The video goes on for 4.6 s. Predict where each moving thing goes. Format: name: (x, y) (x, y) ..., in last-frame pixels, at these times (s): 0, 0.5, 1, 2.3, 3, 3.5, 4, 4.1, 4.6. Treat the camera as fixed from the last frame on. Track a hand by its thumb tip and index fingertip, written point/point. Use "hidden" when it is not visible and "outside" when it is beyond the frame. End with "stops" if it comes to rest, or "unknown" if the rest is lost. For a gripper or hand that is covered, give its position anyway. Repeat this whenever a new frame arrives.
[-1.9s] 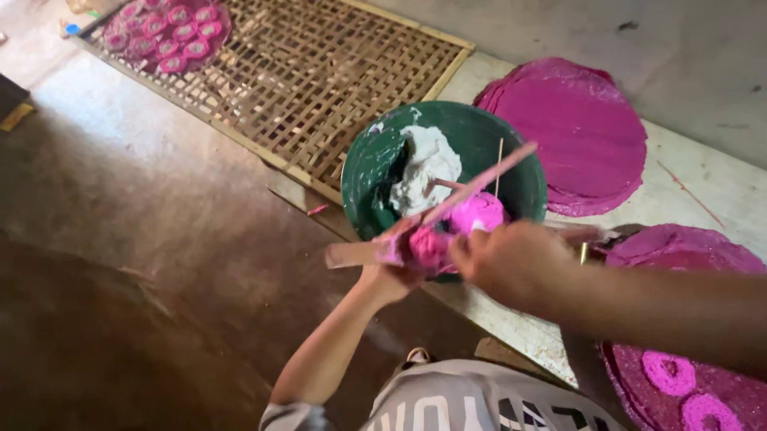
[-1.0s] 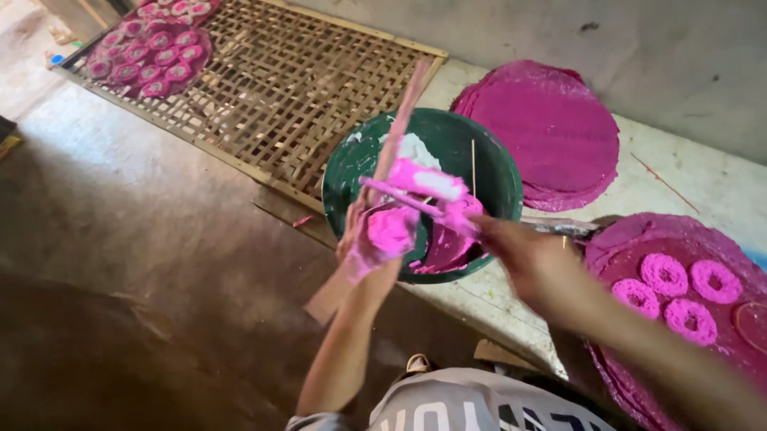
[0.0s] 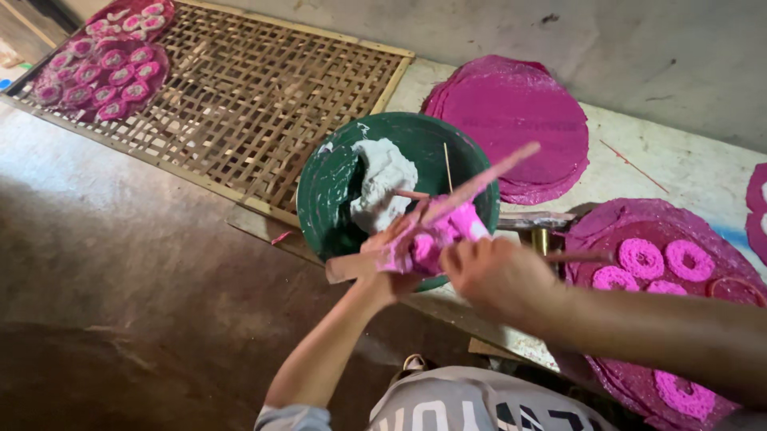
pink-stained wooden dough press with brass barrel: (422, 237) (423, 239) (389, 211) (618, 299) outside outside outside outside outside
wooden spatula coated in pink dough: (521, 255) (558, 252) (459, 228) (475, 204) stops
thin orange ring mold: (737, 293) (737, 293) (737, 293) (737, 293) (737, 293) (722, 303) (706, 342) (703, 341) (674, 341)
left hand: (434, 272)/(431, 223) (436, 270)/(423, 220) (415, 233)/(395, 192) (548, 354)/(567, 318) outside (683, 312)/(697, 309) (669, 351)/(668, 347) (667, 351)/(665, 346) (633, 342)/(638, 332)
right hand: (465, 267)/(464, 245) (499, 273)/(487, 253) (508, 266)/(478, 229) (750, 285)/(699, 191) outside outside outside outside outside

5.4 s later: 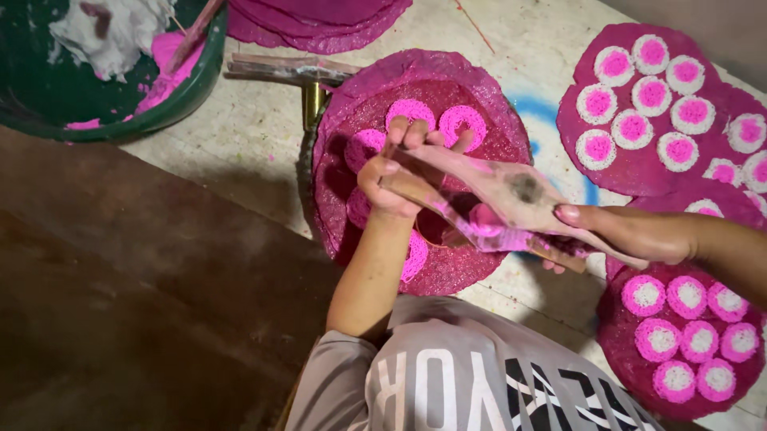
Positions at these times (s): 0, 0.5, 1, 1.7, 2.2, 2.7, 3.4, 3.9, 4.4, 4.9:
pink-stained wooden dough press with brass barrel: (503, 206) (449, 207) (463, 194) (561, 211) (615, 218) (622, 217) (648, 223) (545, 196) (499, 150) (500, 142)
thin orange ring mold: (439, 225) (439, 225) (439, 225) (439, 225) (442, 217) (442, 215) (481, 185) (470, 178) stops
left hand: (390, 166)/(398, 139) (337, 158)/(352, 154) (348, 134)/(370, 134) (433, 196)/(414, 160) (455, 241)/(418, 186) (455, 240)/(420, 190) (488, 207)/(471, 163) (429, 94)/(506, 85) (378, 90)/(401, 102) (398, 85)/(413, 96)
right hand: (557, 208)/(532, 249) (498, 216)/(515, 264) (502, 208)/(507, 229) (630, 239)/(570, 249) (668, 280)/(569, 248) (669, 275)/(572, 246) (684, 287)/(586, 249) (573, 210)/(538, 249) (520, 163)/(537, 214) (519, 158)/(525, 173)

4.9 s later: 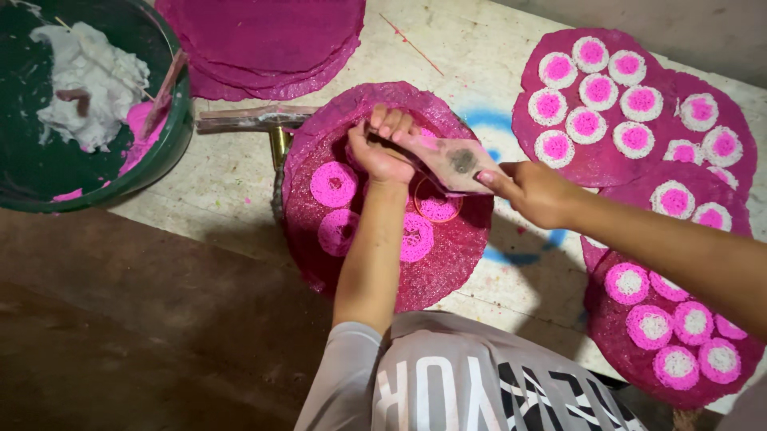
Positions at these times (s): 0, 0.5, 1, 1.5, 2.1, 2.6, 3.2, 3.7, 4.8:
pink-stained wooden dough press with brass barrel: (455, 164) (465, 169) (483, 158) (563, 175) (566, 226) (475, 216) (467, 237) (467, 237) hidden
white-stained wooden dough press with brass barrel: (270, 122) (270, 122) (270, 122) (270, 122) (270, 122) (270, 122) (284, 58) (157, 195) outside
thin orange ring mold: (439, 199) (439, 199) (439, 199) (446, 199) (280, 226) (217, 230) (240, 213) stops
left hand: (362, 120)/(378, 128) (378, 126)/(389, 136) (411, 136)/(438, 157) (447, 209)/(416, 160) (313, 230)/(228, 212) (249, 237)/(177, 220) (189, 270)/(158, 249) (180, 192)/(124, 145) outside
right hand: (482, 174)/(494, 186) (495, 174)/(516, 205) (510, 169)/(518, 192) (585, 220)/(538, 225) (556, 259)/(568, 260) (479, 220)/(515, 195) (285, 66)/(276, 45) (63, 299)/outside outside

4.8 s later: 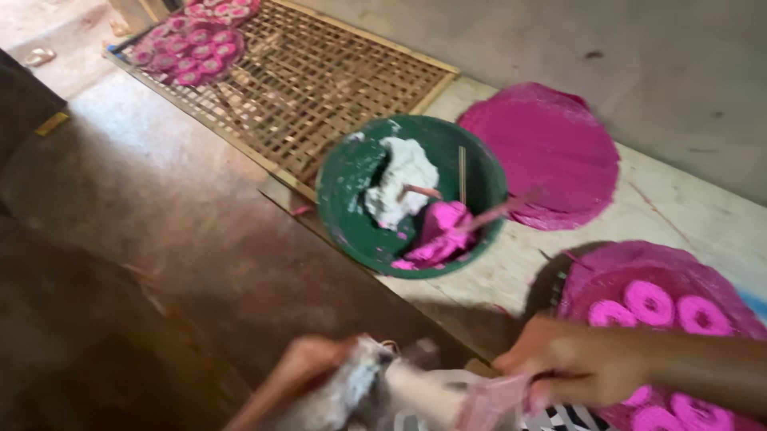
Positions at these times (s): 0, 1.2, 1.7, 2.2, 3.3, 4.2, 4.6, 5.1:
white-stained wooden dough press with brass barrel: (389, 385) (359, 208) (358, 207) (344, 171) (366, 207) (351, 183) (364, 200) (358, 190)
wooden spatula coated in white dough: (418, 192) (430, 192) (410, 230) (443, 226) (381, 192) (378, 140) (379, 179) (386, 163)
left hand: (347, 372)/(375, 353) (358, 207)/(353, 189) (354, 199)/(347, 179) (331, 154)/(320, 141) (356, 206)/(356, 173) (334, 173)/(325, 131) (358, 191)/(357, 165) (351, 174)/(346, 141)
right hand: (538, 410)/(533, 399) (459, 204)/(455, 187) (419, 250)/(410, 224) (458, 231)/(450, 225) (357, 202)/(355, 182) (421, 143)/(407, 131) (364, 184)/(362, 173) (368, 170)/(369, 160)

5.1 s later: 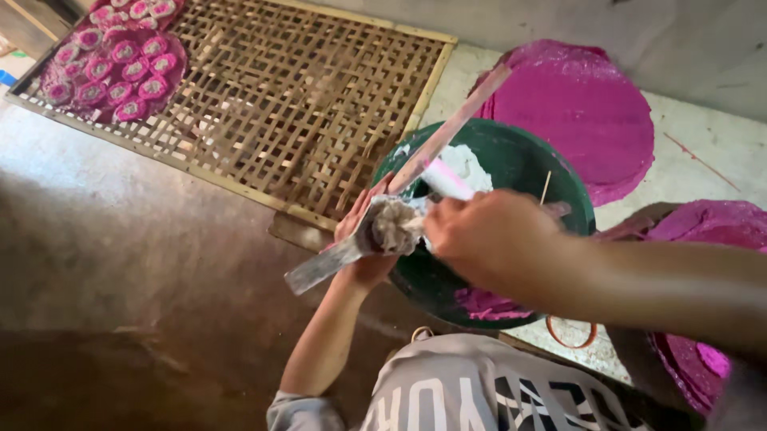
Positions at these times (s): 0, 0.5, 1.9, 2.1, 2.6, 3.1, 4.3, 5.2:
white-stained wooden dough press with brass barrel: (395, 213) (337, 185) (395, 209) (583, 264) outside outside outside (764, 252)
wooden spatula coated in white dough: (473, 218) (403, 186) (457, 198) (467, 192) stops
left hand: (409, 221)/(397, 181) (365, 195)/(331, 168) (409, 251)/(405, 223) (544, 332)/(561, 301) outside outside (702, 198)/(722, 213) (709, 149)/(722, 164)
right hand: (459, 239)/(454, 220) (448, 227)/(416, 182) (463, 215)/(449, 189) outside/(671, 168) outside outside outside outside/(750, 313)

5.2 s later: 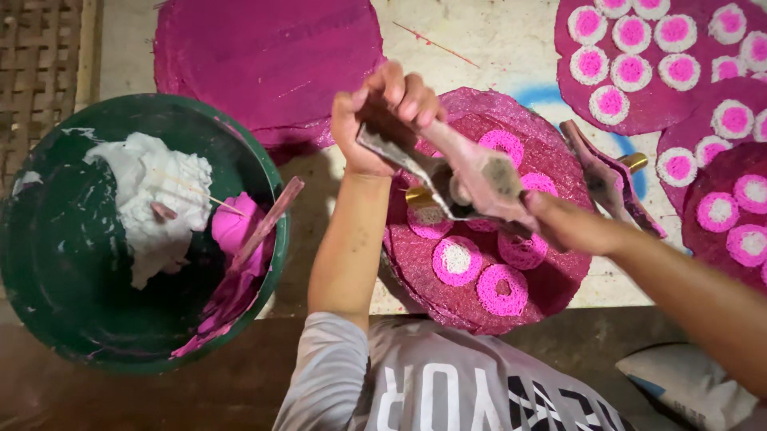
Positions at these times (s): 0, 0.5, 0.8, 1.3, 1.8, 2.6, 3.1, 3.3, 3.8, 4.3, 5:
white-stained wooden dough press with brass barrel: (479, 180) (486, 146) (489, 144) (531, 183) (516, 195) (525, 279) (555, 245) (547, 232) (561, 207) (550, 176) (527, 130)
left hand: (357, 96)/(384, 108) (386, 68)/(407, 80) (396, 64)/(416, 77) (431, 102)/(453, 115) (419, 102)/(450, 111) (429, 201)/(452, 219) (459, 166)/(481, 182) (461, 157)/(478, 173) (482, 118)/(500, 140) (483, 95)/(494, 115) (452, 47)/(466, 67)
right hand: (529, 196)/(507, 220) (525, 163)/(533, 198) (528, 161)/(537, 191) (573, 199)/(575, 236) (549, 214)/(552, 244) (562, 296)/(564, 327) (596, 259)/(593, 298) (585, 251)/(581, 268) (592, 225)/(583, 254) (583, 197)/(578, 217) (564, 146)/(559, 152)

